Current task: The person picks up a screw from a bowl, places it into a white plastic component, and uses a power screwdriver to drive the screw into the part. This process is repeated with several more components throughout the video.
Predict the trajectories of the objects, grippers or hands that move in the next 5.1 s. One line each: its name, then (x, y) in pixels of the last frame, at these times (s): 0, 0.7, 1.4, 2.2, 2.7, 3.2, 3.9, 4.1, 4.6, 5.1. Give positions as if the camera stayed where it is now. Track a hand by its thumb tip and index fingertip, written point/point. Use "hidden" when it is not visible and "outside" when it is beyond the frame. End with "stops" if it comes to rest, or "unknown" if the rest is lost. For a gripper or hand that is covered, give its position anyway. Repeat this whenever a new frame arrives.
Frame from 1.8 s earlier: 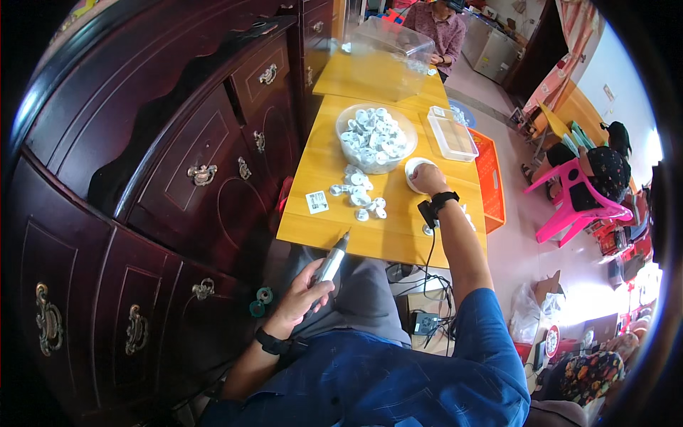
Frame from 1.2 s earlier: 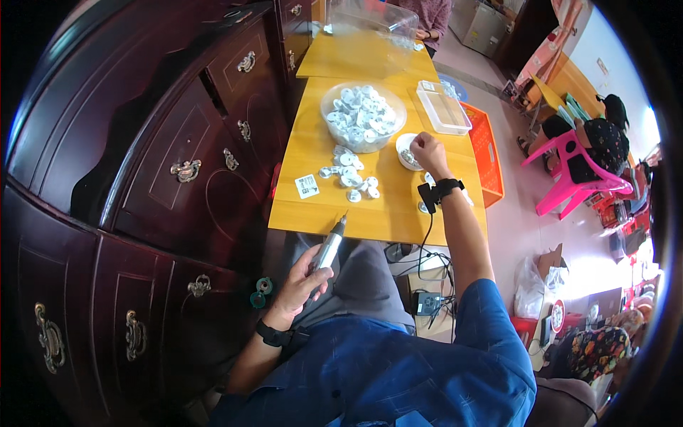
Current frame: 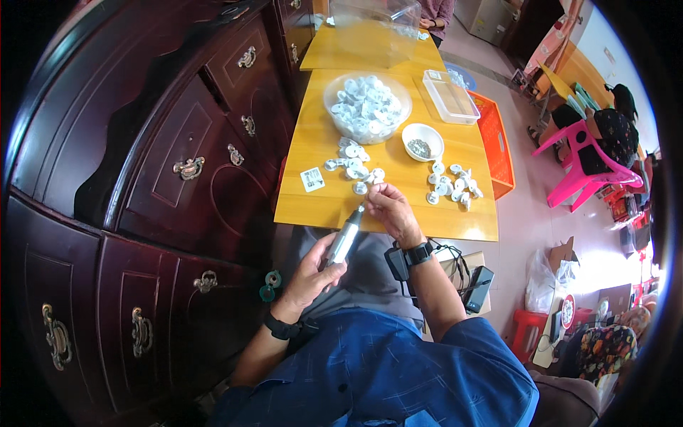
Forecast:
right hand: (372, 192)/(373, 192) (372, 194)/(373, 193) (372, 198)/(373, 196) (384, 185)/(383, 181) (378, 190)/(379, 177) (376, 192)/(369, 192) (376, 196)/(374, 191) stops

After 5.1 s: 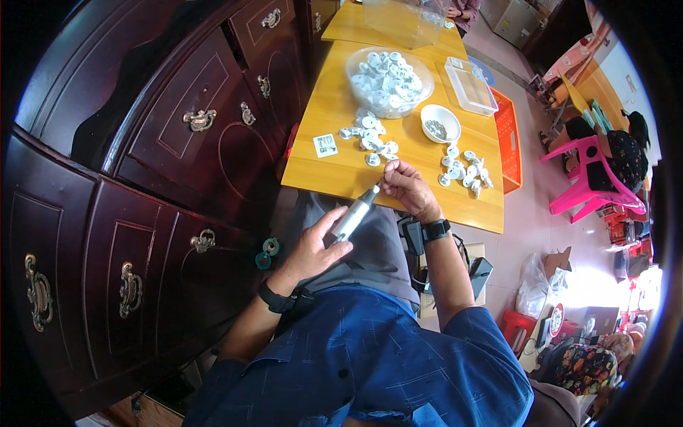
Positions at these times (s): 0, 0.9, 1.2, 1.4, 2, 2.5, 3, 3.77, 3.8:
small metal screw: (382, 179) (388, 185) (391, 190) (391, 186) (384, 184) (383, 169) stops
right hand: (389, 174)/(388, 170) (391, 184)/(393, 177) (394, 188)/(395, 182) (393, 186)/(394, 180) (387, 182)/(386, 173) (402, 162)/(406, 154) (385, 162)/(391, 153) (389, 168)/(388, 156) (390, 168)/(388, 155)

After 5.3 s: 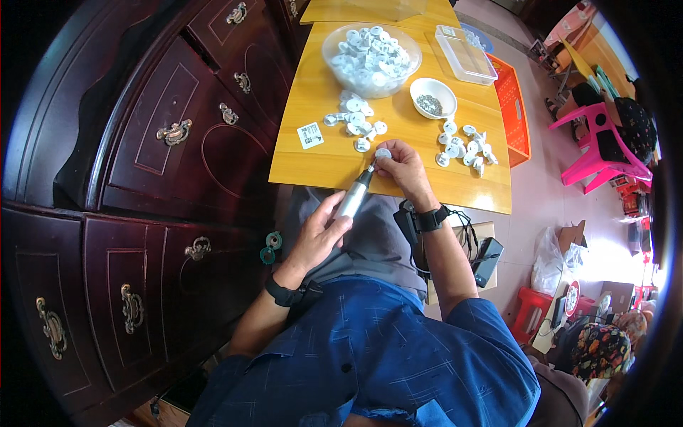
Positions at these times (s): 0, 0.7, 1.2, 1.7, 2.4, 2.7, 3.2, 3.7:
silver power screwdriver: (352, 199) (352, 200) (351, 200) (351, 199) (352, 199) (352, 199) (350, 200) (340, 206)
left hand: (351, 219)/(349, 196) (350, 221)/(349, 198) (350, 221)/(349, 197) (349, 219)/(347, 197) (348, 217)/(349, 197) (348, 214)/(350, 197) (343, 214)/(348, 196) (340, 228)/(339, 204)
right hand: (377, 156)/(377, 153) (378, 159)/(376, 153) (378, 160)/(377, 153) (379, 159)/(376, 152) (378, 161)/(376, 155) (377, 161)/(376, 156) (378, 156)/(378, 151) (436, 117)/(434, 111)

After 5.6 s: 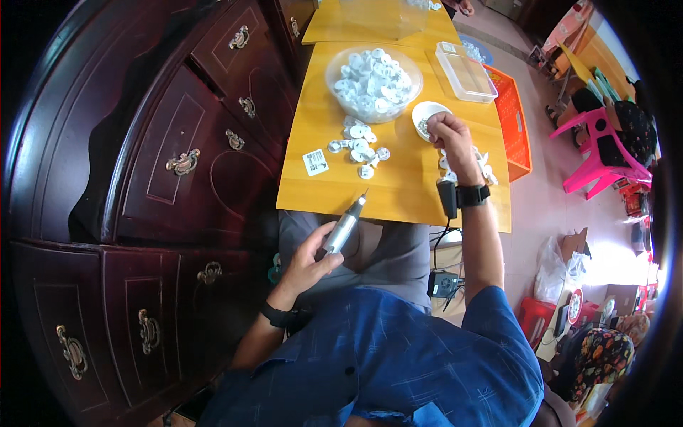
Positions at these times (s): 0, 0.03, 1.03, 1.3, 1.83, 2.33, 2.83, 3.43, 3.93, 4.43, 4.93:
right hand: (431, 125)/(429, 127) (429, 128)/(427, 130) (375, 178)/(374, 175) (377, 177)/(375, 174) (379, 178)/(376, 174) (398, 160)/(396, 155) (394, 157)/(392, 155) (372, 174)/(369, 172) (374, 178)/(372, 175) (374, 181)/(372, 176) (375, 183)/(371, 177)

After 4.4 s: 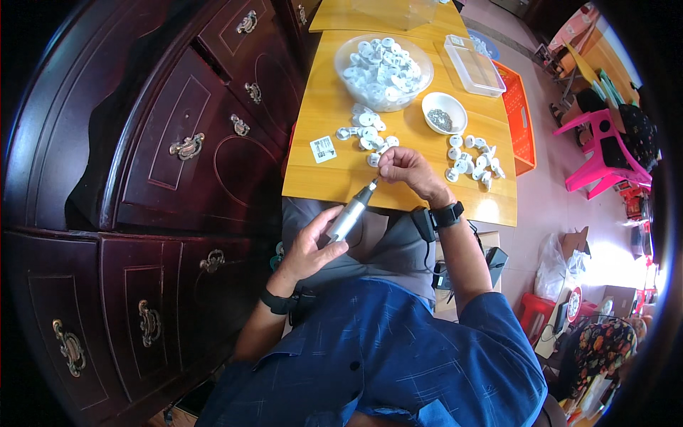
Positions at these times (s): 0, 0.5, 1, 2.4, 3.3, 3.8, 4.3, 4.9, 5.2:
silver power screwdriver: (348, 218) (352, 219) (350, 217) (358, 221) (357, 219) (358, 219) stops
round white plastic component: (392, 141) (392, 141) (392, 141) (395, 168) stops
left hand: (348, 245)/(343, 211) (352, 246)/(350, 213) (350, 244)/(347, 210) (357, 248)/(354, 215) (358, 246)/(353, 213) (359, 246)/(355, 213) (363, 243)/(357, 211) (364, 240)/(359, 210) unknown
right hand: (383, 170)/(380, 164) (383, 172)/(380, 165) (401, 136)/(398, 133) (396, 169)/(392, 160) (407, 156)/(398, 167) (404, 160)/(394, 161) (398, 165)/(390, 163) (394, 168)/(389, 167) (392, 169)/(388, 166)

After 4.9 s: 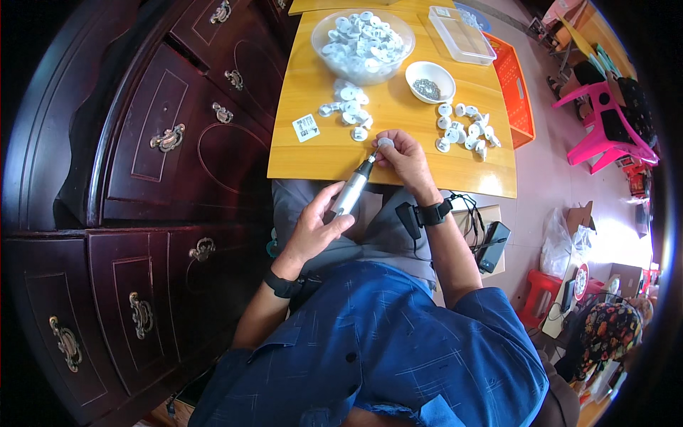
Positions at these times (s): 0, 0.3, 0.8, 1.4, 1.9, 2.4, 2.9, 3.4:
silver power screwdriver: (350, 193) (350, 193) (350, 192) (349, 193) (348, 193) (350, 192) (351, 192) (287, 150)
round white plastic component: (385, 144) (385, 144) (384, 145) (383, 146) (383, 147) (382, 148) (385, 149) (471, 131)
right hand: (381, 141)/(377, 140) (380, 142)/(376, 140) (379, 143)/(375, 141) (379, 145)/(374, 143) (378, 147)/(374, 145) (379, 149)/(374, 145) (383, 147)/(379, 143) (468, 129)/(466, 117)

